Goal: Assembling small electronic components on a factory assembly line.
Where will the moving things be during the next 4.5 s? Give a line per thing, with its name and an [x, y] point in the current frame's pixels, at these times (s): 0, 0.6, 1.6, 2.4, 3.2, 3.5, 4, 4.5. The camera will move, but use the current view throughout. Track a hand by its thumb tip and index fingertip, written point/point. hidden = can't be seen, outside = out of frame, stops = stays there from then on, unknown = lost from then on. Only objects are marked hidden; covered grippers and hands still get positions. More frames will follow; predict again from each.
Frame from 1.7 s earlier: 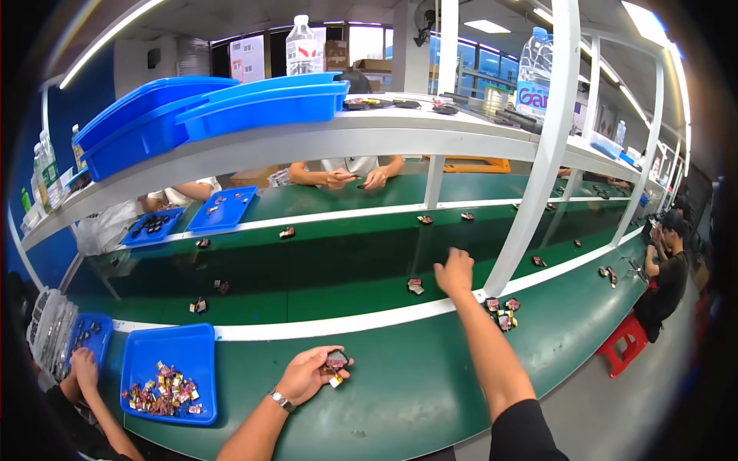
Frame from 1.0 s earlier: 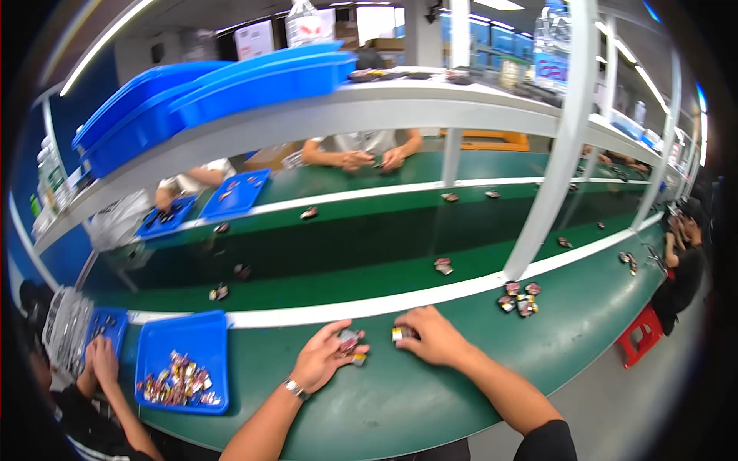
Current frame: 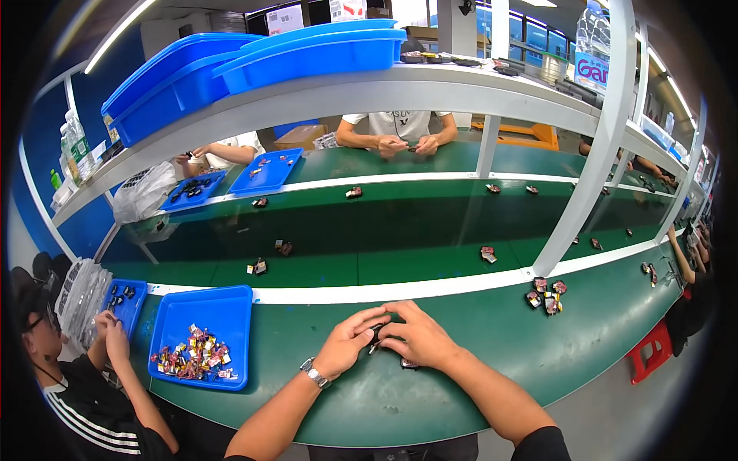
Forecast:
black module with circuit board and battery: [377, 335] [385, 338] [387, 332] [389, 330] [397, 327] [392, 330] stops
right hand: [386, 343]/[384, 336] [386, 339]/[383, 334] [382, 340]/[379, 331] [381, 341]/[376, 330] [378, 344]/[373, 331] [384, 337]/[383, 328] [385, 336]/[382, 328] [383, 330]/[384, 318]

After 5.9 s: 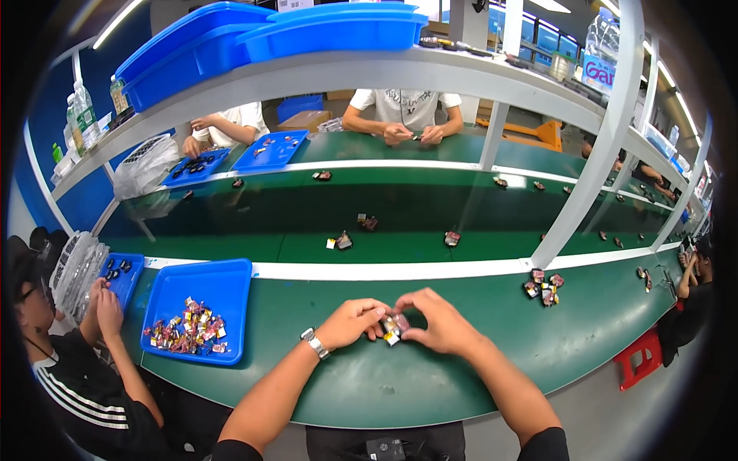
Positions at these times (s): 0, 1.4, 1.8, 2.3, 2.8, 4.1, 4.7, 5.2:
black module with circuit board and battery: [393, 327] [383, 308] [383, 311] [384, 311] [382, 312] [380, 312] [379, 317] [372, 317]
left hand: [380, 311]/[389, 314] [375, 308]/[383, 294] [375, 314]/[384, 297] [372, 310]/[382, 297] [372, 310]/[378, 300] stops
right hand: [404, 337]/[400, 306] [390, 317]/[385, 311] [388, 322]/[387, 319] [385, 318]/[383, 311] [382, 322]/[377, 311] [384, 316]/[385, 308] [384, 312]/[384, 301] [379, 313]/[381, 303]

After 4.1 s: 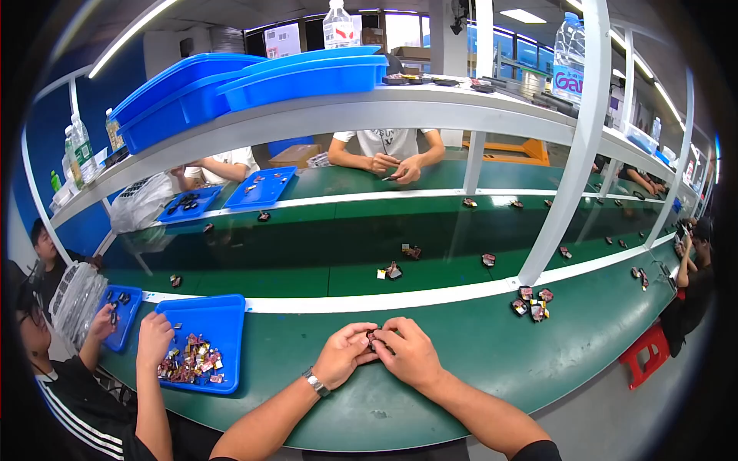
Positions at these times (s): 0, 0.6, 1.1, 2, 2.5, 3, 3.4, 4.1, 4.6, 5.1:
black module with circuit board and battery: [374, 339] [376, 343] [366, 343] [351, 342] [349, 340] [330, 290] [322, 274] stops
black module with circuit board and battery: [391, 271] [391, 271] [391, 271] [391, 271] [391, 271] [391, 271] [440, 261] [323, 318] [324, 314] [322, 331]
black module with circuit board and battery: [412, 251] [412, 251] [412, 251] [412, 251] [412, 251] [412, 251] [412, 251] [459, 244] [392, 328] [384, 373]
left hand: [367, 338]/[374, 327] [366, 339]/[370, 330] [363, 341]/[368, 328] [353, 341]/[361, 332] [352, 340]/[359, 333] [330, 285]/[331, 284] [312, 274]/[310, 270] [332, 303]/[353, 306] [329, 303]/[343, 301] [347, 319]/[357, 313]
right hand: [378, 342]/[379, 335] [378, 339]/[378, 329] [373, 340]/[375, 331] [362, 346]/[364, 336] [361, 341]/[364, 332] [430, 281]/[441, 264] [435, 274]/[446, 254] [458, 254]/[475, 234] [404, 338]/[397, 304] [361, 343]/[358, 333]

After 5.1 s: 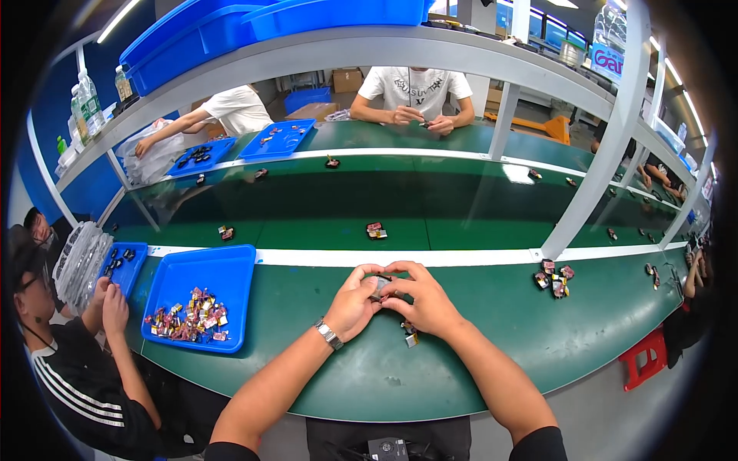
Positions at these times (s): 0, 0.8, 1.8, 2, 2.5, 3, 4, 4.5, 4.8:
black module with circuit board and battery: [377, 287] [400, 289] [439, 291] [436, 293] [431, 292] [446, 290] [457, 282] [439, 284] [428, 287]
left hand: [375, 277]/[385, 271] [387, 290]/[393, 282] stops
right hand: [389, 302]/[387, 292] [394, 301]/[393, 297] [398, 302]/[396, 293] [397, 302]/[396, 293] [397, 302]/[393, 290] [399, 301]/[395, 289] [399, 304]/[397, 292] [403, 294]/[402, 284] [403, 298]/[400, 289]

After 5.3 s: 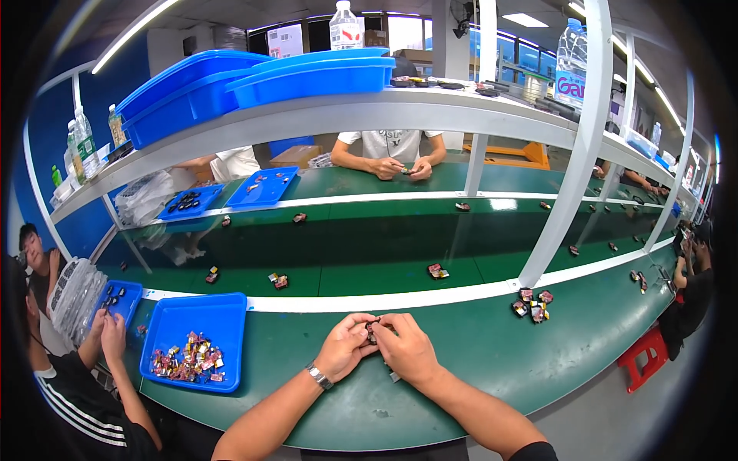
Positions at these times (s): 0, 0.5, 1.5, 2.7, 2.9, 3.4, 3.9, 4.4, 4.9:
black module with circuit board and battery: [437, 271] [437, 271] [456, 266] [472, 271] stops
black module with circuit board and battery: [372, 331] [377, 330] [493, 265] stops
black module with circuit board and battery: [393, 375] [393, 375] [393, 375] [389, 366] [385, 356] [380, 339] [380, 341] [381, 343] [385, 337]
left hand: [367, 329]/[371, 319] [366, 328]/[370, 317] [363, 324]/[372, 316] [377, 343]/[386, 341] [378, 342]/[389, 336] [372, 335]/[384, 328] [377, 337]/[384, 330] [378, 342]/[383, 330] [372, 335]/[381, 327]
right hand: [381, 337]/[377, 328] [377, 339]/[376, 325] [452, 274]/[463, 257] [398, 358]/[392, 349] [390, 345]/[385, 333] [396, 351]/[387, 344] [391, 350]/[389, 345] [386, 349]/[383, 344] [385, 346]/[383, 340]

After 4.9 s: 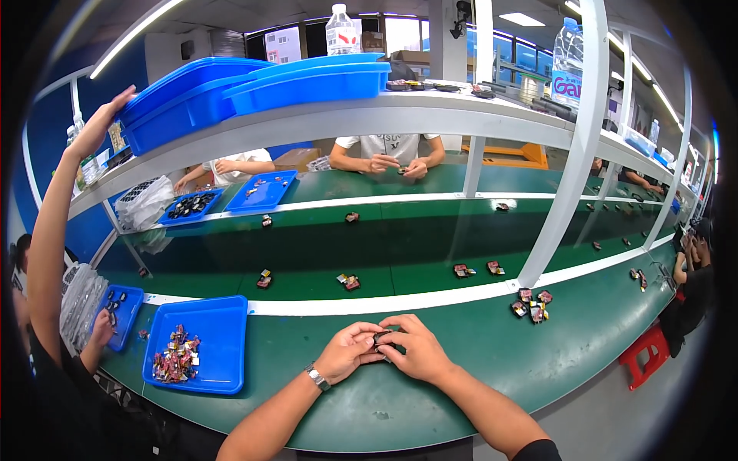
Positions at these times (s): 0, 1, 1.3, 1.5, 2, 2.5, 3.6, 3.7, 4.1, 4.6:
black module with circuit board and battery: [382, 340] [381, 335] [379, 333] [380, 334] [377, 333] [379, 334] [381, 342] [380, 342] [446, 274] [453, 269]
right hand: [385, 349]/[382, 342] [383, 346]/[380, 336] [385, 346]/[381, 335] [383, 345]/[380, 336] [382, 345]/[376, 335] [386, 342]/[383, 334] [384, 336]/[383, 328] [382, 334]/[381, 327] [445, 269]/[452, 265] [418, 287]/[430, 268]

